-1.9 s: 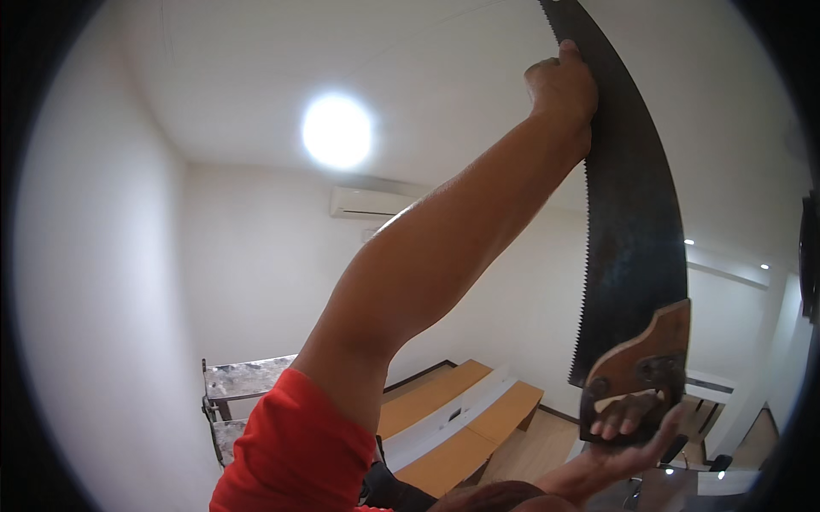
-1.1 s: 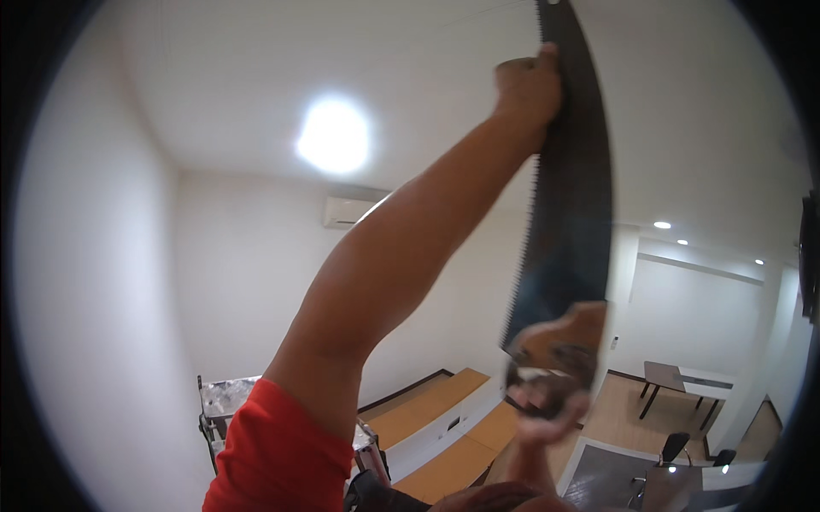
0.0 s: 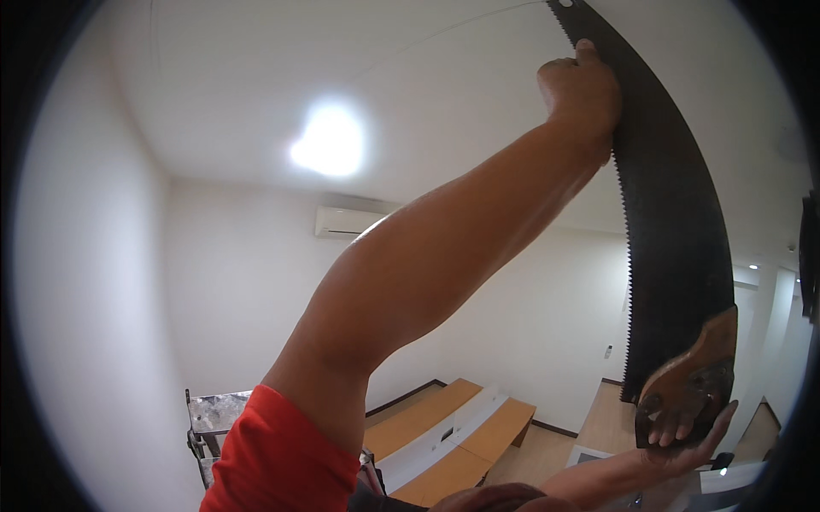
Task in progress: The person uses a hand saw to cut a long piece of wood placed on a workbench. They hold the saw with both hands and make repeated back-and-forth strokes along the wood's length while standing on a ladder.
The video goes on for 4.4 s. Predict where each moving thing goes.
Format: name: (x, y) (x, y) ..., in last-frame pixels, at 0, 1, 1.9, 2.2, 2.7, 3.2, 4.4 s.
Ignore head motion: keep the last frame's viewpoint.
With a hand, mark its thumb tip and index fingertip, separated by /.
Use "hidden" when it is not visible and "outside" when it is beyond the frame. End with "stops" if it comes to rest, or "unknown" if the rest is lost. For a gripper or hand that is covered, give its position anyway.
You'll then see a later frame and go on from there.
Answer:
hand saw with wooden handle: (676, 237) (606, 228) (644, 234) (605, 228) (633, 229) (638, 230) (665, 220)
left hand: (588, 55)/(593, 86) (561, 38)/(561, 74) (551, 19)/(560, 53) (548, 13)/(551, 49) (565, 31)/(566, 49) (574, 23)/(535, 26) (616, 60)/(627, 97)
right hand: (738, 405)/(702, 414) (646, 412)/(593, 407) (703, 430)/(655, 441) (642, 427)/(607, 412) (681, 410)/(648, 414) (693, 400)/(660, 400) (721, 486)/(727, 408)

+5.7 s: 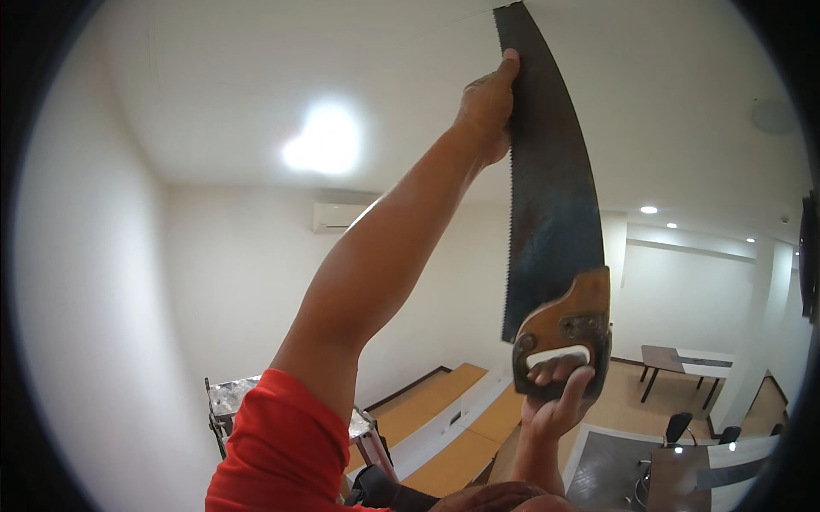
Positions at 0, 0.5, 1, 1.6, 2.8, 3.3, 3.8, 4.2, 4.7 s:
hand saw with wooden handle: (555, 205) (539, 195) (538, 191) (561, 185) (553, 212) (570, 218) (589, 221) (592, 225) (599, 223)
left hand: (510, 48)/(531, 80) (499, 46)/(513, 86) (501, 34)/(514, 69) (368, 300)/(349, 274) (328, 373)/(297, 352) (317, 367)/(284, 368) (317, 365)/(284, 372) (317, 365)/(284, 367) (317, 364)/(283, 363)
right hand: (598, 377)/(572, 352) (596, 349)/(556, 344) (595, 347)/(549, 339) (618, 342)/(583, 349) (607, 375)/(572, 373) (638, 377)/(600, 380) (667, 384)/(629, 388) (666, 390)/(622, 406) (678, 378)/(639, 381)

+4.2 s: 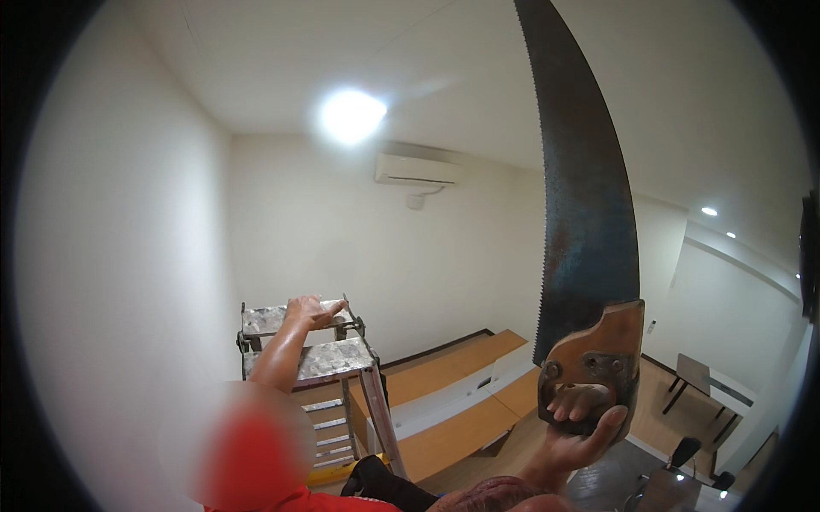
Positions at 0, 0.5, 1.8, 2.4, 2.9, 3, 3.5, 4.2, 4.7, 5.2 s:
hand saw with wooden handle: (591, 215) (601, 214) (602, 179) (568, 189) (605, 187) (597, 179) (579, 161) (536, 169) stops
left hand: (345, 305)/(317, 303) (344, 304)/(317, 300) (344, 304)/(316, 302) (343, 302)/(316, 299) (346, 300)/(320, 297) (343, 305)/(317, 303) (346, 299)/(319, 300) (341, 262)/(330, 267) (516, 2)/(528, 43) (514, 9)/(518, 42)
right hand: (625, 413)/(579, 411) (644, 405)/(605, 392) (656, 349)/(626, 342) (601, 379)/(581, 344) (660, 368)/(635, 337) (648, 357)/(626, 327) (628, 317)/(599, 305) (565, 326)/(543, 297) (560, 337)/(520, 335) (558, 338)/(538, 307)

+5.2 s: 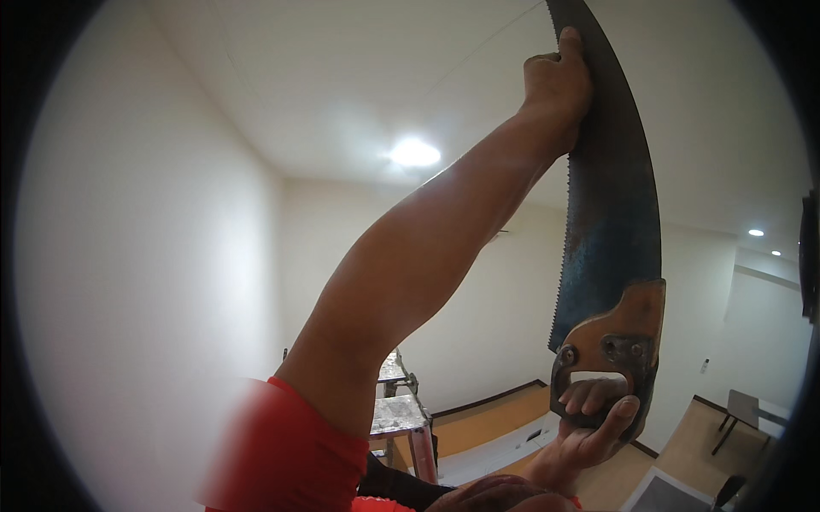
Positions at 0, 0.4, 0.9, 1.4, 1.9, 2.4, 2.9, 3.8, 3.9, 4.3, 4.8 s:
hand saw with wooden handle: (612, 211) (613, 204) (609, 204) (608, 201) (607, 204) (607, 211) (613, 212) (624, 227) (621, 223) (614, 204) (613, 204)
left hand: (571, 32)/(577, 71) (566, 27)/(569, 63) (566, 26)/(571, 64) (576, 28)/(580, 67) (573, 37)/(587, 87) (577, 39)/(579, 85) (580, 43)/(591, 84) (585, 53)/(604, 102) (588, 47)/(599, 90) (569, 35)/(589, 78) (577, 31)/(592, 81)
right hand: (637, 401)/(614, 367) (639, 381)/(612, 354) (641, 379)/(609, 358) (644, 395)/(592, 396) (638, 398)/(596, 393) (636, 403)/(593, 402) (643, 403)/(597, 399) (646, 422)/(608, 412) (645, 415)/(605, 409) (652, 392)/(617, 376) (640, 403)/(602, 396)

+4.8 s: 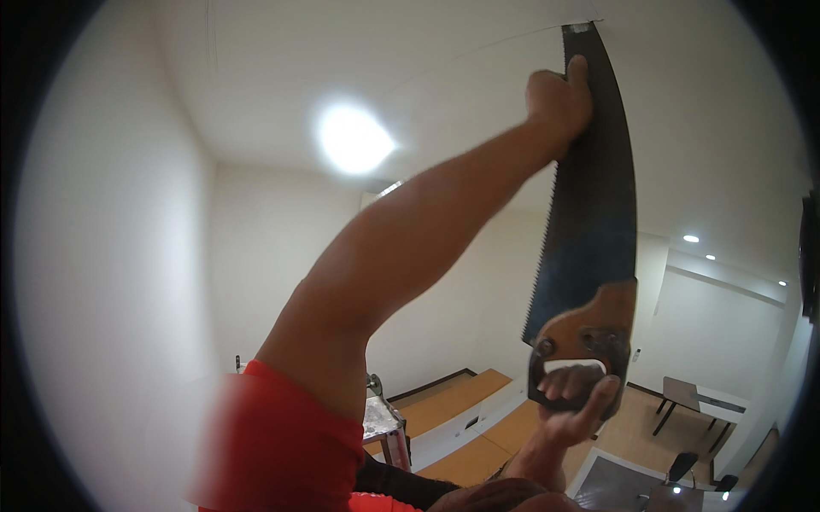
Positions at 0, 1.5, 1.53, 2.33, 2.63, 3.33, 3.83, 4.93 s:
hand saw with wooden handle: (593, 218) (595, 240) (595, 246) (592, 256) (595, 253) (598, 246) (599, 241) (629, 246)
left hand: (579, 60)/(577, 104) (591, 109)/(584, 150) (590, 109)/(583, 150) (583, 123)/(580, 171) (590, 120)/(586, 168) (579, 105)/(588, 136) (578, 94)/(591, 132) (581, 96)/(583, 125)
right hand: (619, 382)/(583, 380) (609, 402)/(569, 402) (610, 398)/(570, 399) (612, 404)/(573, 407) (616, 406)/(577, 406) (631, 402)/(593, 402) (629, 395)/(598, 382) (671, 397)/(646, 386)

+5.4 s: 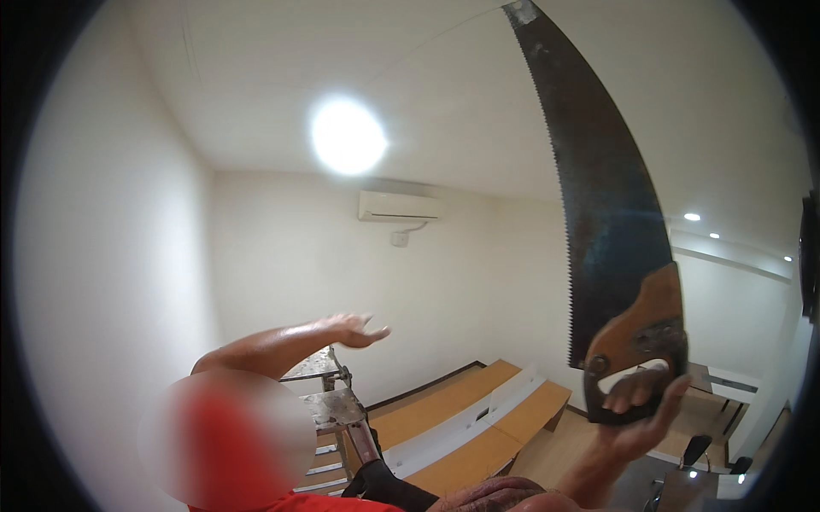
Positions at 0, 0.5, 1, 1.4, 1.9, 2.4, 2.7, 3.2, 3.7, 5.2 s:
hand saw with wooden handle: (612, 205) (630, 207) (591, 206) (585, 168) (571, 170) (552, 161) (547, 162) (549, 169) (543, 186) (564, 205)
left hand: (392, 333)/(370, 315) (352, 339)/(330, 331) (343, 338)/(315, 353) (339, 336)/(310, 355) (335, 337)/(307, 356) (337, 336)/(310, 356) (336, 336)/(310, 358) (338, 334)/(313, 353) stops
right hand: (688, 377)/(652, 377) (711, 371)/(682, 365) (631, 368)/(610, 346) (647, 314)/(619, 302) (621, 310)/(594, 299) (602, 300)/(575, 288) (586, 307)/(563, 300) (583, 310)/(562, 315) (574, 330)/(555, 321) (601, 353)/(576, 337)

